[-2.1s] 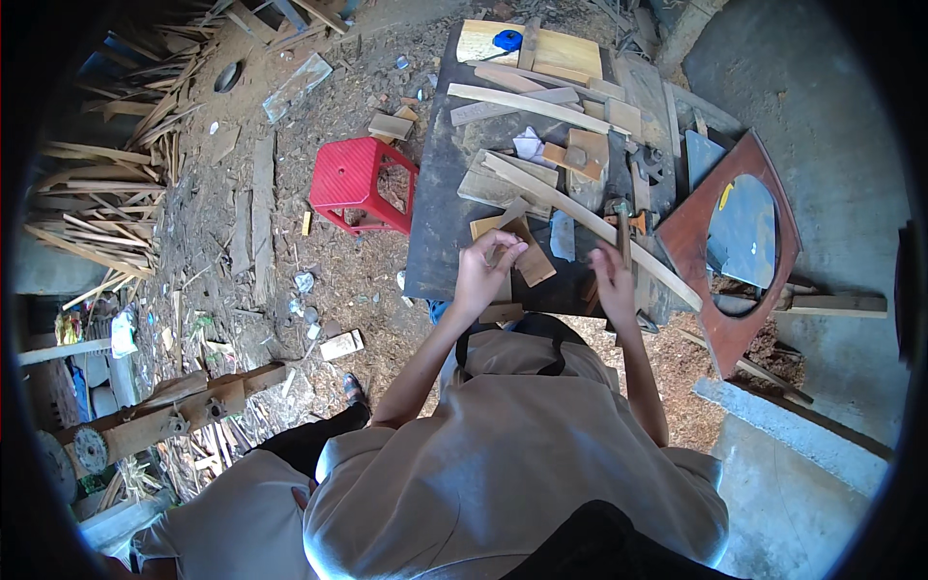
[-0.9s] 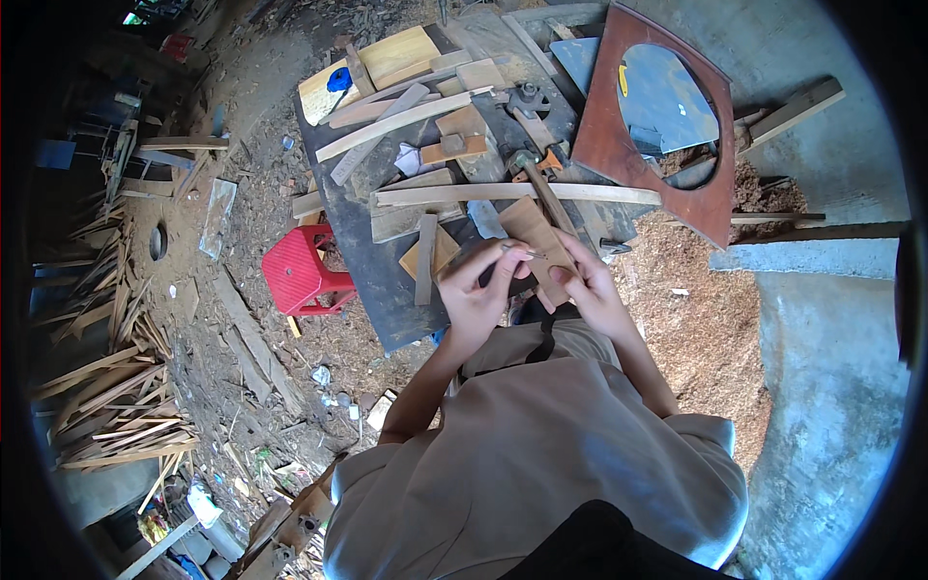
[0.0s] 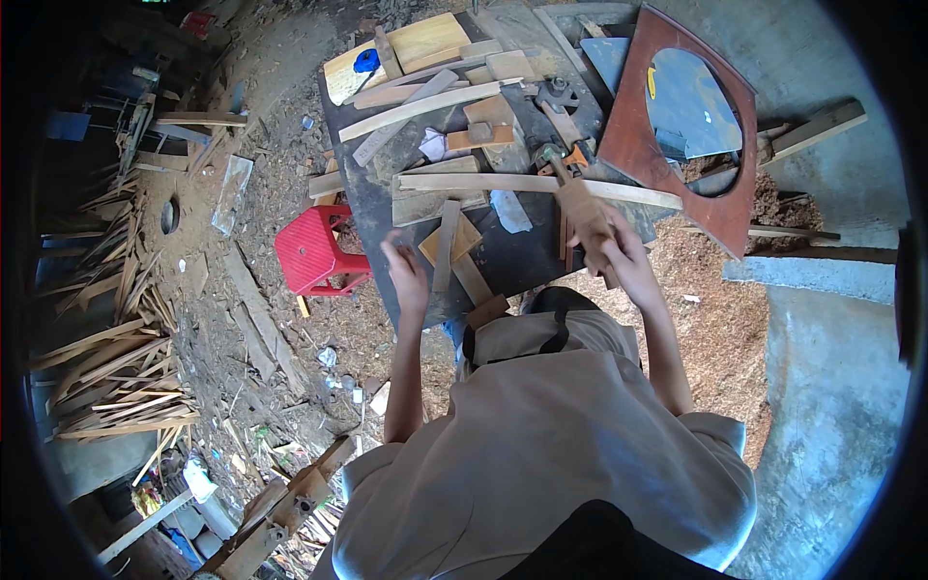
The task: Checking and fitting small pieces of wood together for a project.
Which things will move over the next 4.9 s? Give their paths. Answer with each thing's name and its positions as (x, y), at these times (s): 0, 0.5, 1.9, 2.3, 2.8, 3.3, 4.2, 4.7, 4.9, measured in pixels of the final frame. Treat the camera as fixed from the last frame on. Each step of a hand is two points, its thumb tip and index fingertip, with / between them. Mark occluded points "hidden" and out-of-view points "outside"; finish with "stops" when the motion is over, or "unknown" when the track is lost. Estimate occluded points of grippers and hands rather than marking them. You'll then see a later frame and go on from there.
small brown wooden block with holes: (586, 220) (620, 226) (578, 239) (535, 252) (538, 256) (530, 256) stops
short flat grey wooden strip: (445, 246) (450, 234) (533, 247) (545, 244) stops
left hand: (407, 248)/(402, 234) (457, 251)/(439, 242) (501, 247)/(511, 232) (495, 252)/(500, 236) (532, 247)/(533, 232) (520, 252)/(522, 246) stops
right hand: (600, 241)/(592, 199) (609, 255)/(602, 227) (574, 268)/(568, 260) (539, 275)/(534, 280) (549, 280)/(547, 273) (547, 271)/(541, 255) stops

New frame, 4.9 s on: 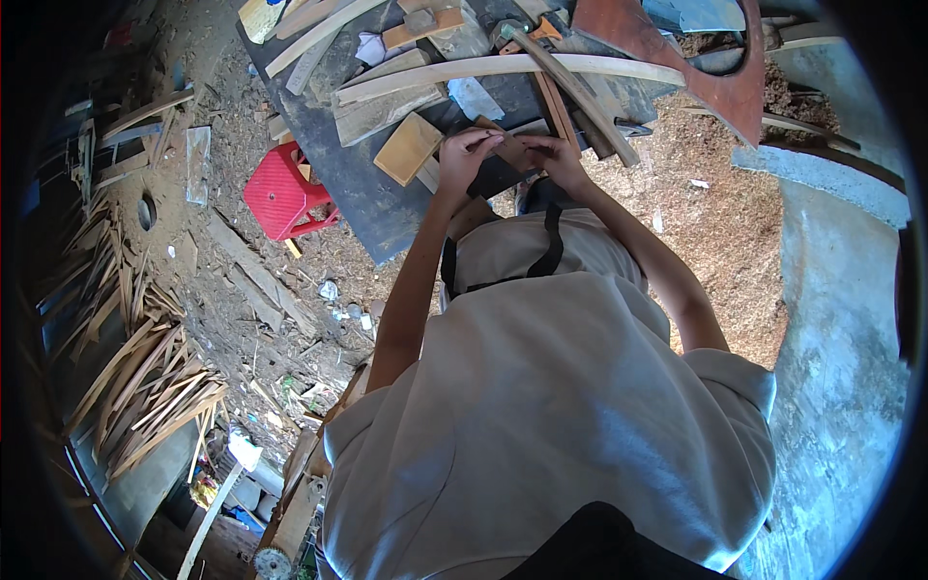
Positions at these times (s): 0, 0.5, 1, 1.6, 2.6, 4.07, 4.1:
hammer with wooden handle: (566, 83) (566, 83) (566, 83) (566, 83) (547, 64) (567, 154) (564, 154)
right hand: (529, 155)/(516, 142) (527, 154)/(515, 140) (528, 156)/(516, 139) (527, 157)/(516, 139) (556, 110)/(559, 94) (571, 182)/(585, 171) (570, 182)/(584, 173)

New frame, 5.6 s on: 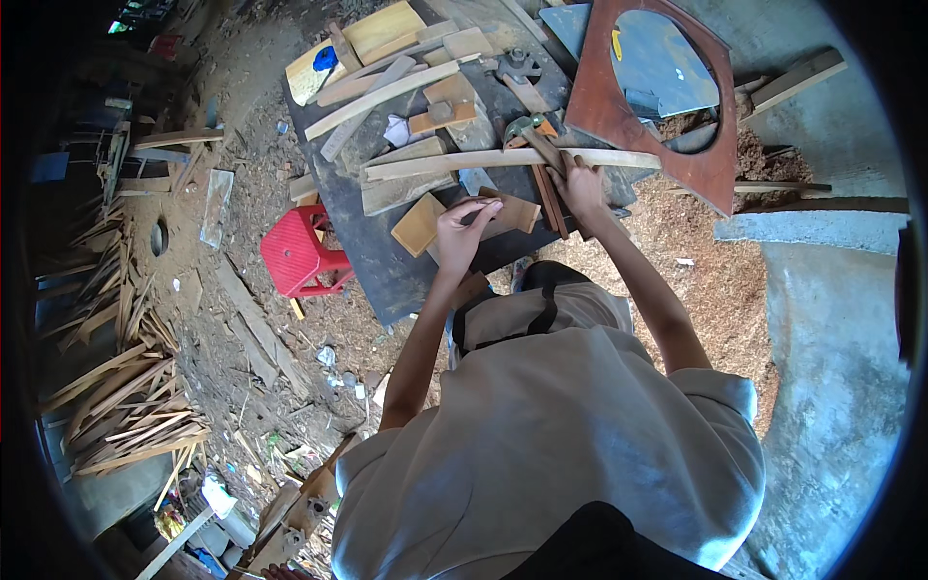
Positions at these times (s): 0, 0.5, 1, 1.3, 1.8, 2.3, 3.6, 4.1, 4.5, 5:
small brown wooden block with holes: (510, 212) (532, 195) (536, 204) (539, 180) (528, 199) (514, 204) (522, 202) (502, 192) (534, 134) (526, 125)
thin metal nail: (481, 213) (501, 193) (505, 210) (452, 197) (493, 213) (494, 218) (490, 210) (464, 191) (420, 187) (456, 170)
left hand: (497, 208)/(497, 205) (512, 194)/(510, 182) (518, 211)/(513, 194) (469, 204)/(471, 199) (505, 218)/(509, 211) (504, 223)/(505, 212) (502, 214)/(506, 208) (482, 191)/(486, 188) (436, 179)/(431, 163) (469, 173)/(458, 159)
right hand: (551, 169)/(565, 154) (569, 199)/(556, 176) (577, 199)/(554, 178) (589, 167)/(563, 157) (559, 198)/(555, 171) (518, 214)/(522, 190) (541, 212)/(529, 185) (521, 220)/(516, 173) (548, 167)/(558, 121) (544, 157)/(556, 104)

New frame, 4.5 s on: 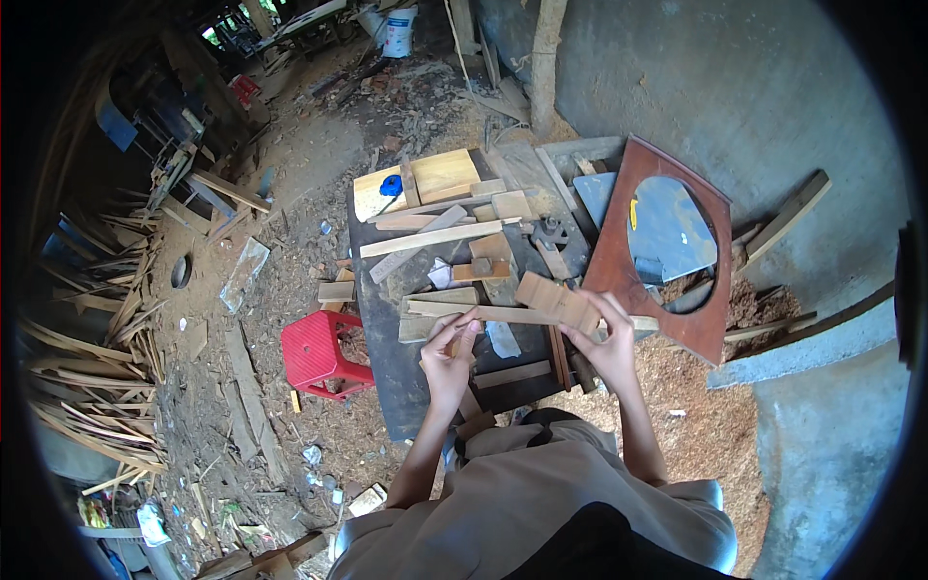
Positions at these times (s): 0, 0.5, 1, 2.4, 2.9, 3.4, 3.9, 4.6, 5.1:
small brown wooden block with holes: (558, 303) (555, 298) (545, 310) (537, 317) (514, 316) (478, 304) (476, 311) (519, 342) (513, 369)
thin metal nail: (463, 331) (498, 325) (513, 311) (505, 314) (483, 317) (448, 304) (448, 310) (492, 342) hidden
left hand: (477, 327)/(475, 313) (507, 329)/(501, 317) (527, 314)/(521, 303) (511, 320)/(509, 308) (489, 322)/(485, 312) (450, 311)/(448, 302) (449, 318)/(446, 310) (500, 342)/(498, 336) (503, 364)/(497, 362)
right hand: (565, 330)/(578, 294) (564, 323)/(579, 283) (553, 340)/(567, 296) (559, 340)/(578, 286) (706, 297)/(663, 253) (722, 304)/(659, 248) unknown

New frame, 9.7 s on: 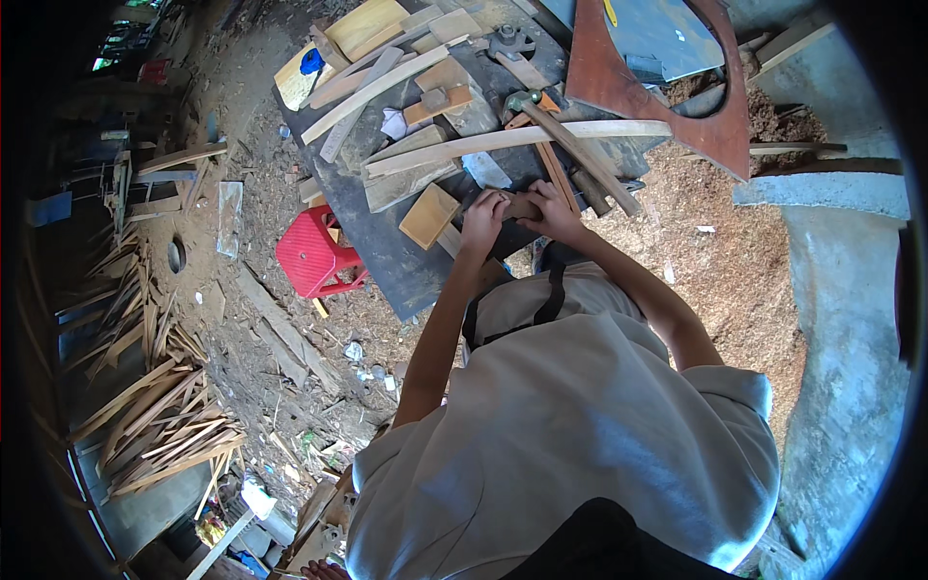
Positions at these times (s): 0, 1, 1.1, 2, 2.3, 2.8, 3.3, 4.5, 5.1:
small brown wooden block with holes: (519, 206) (520, 204) (522, 210) (524, 209) (525, 207) (526, 211) (524, 209) (499, 191) (560, 241)
thin metal nail: hidden hidden hidden hidden hidden hidden hidden (489, 208) (405, 269)
hammer with wooden handle: (570, 144) (567, 131) (566, 132) (552, 208) (553, 201) (548, 207) (543, 199) (555, 146) (555, 146)
left hand: (506, 202)/(505, 199) (510, 202)/(509, 198) (512, 207)/(511, 202) (514, 205)/(514, 201) (515, 206)/(513, 199) (514, 205)/(513, 200) (514, 205)/(512, 200) (490, 208)/(485, 198) (433, 264)/(427, 261)
right hand: (522, 223)/(520, 197) (542, 109)/(555, 107) (541, 111)/(553, 107) (551, 220)/(555, 203) (550, 216)/(555, 195) (546, 218)/(551, 200) (547, 214)/(551, 194) (529, 206)/(515, 168) (591, 246)/(562, 198)

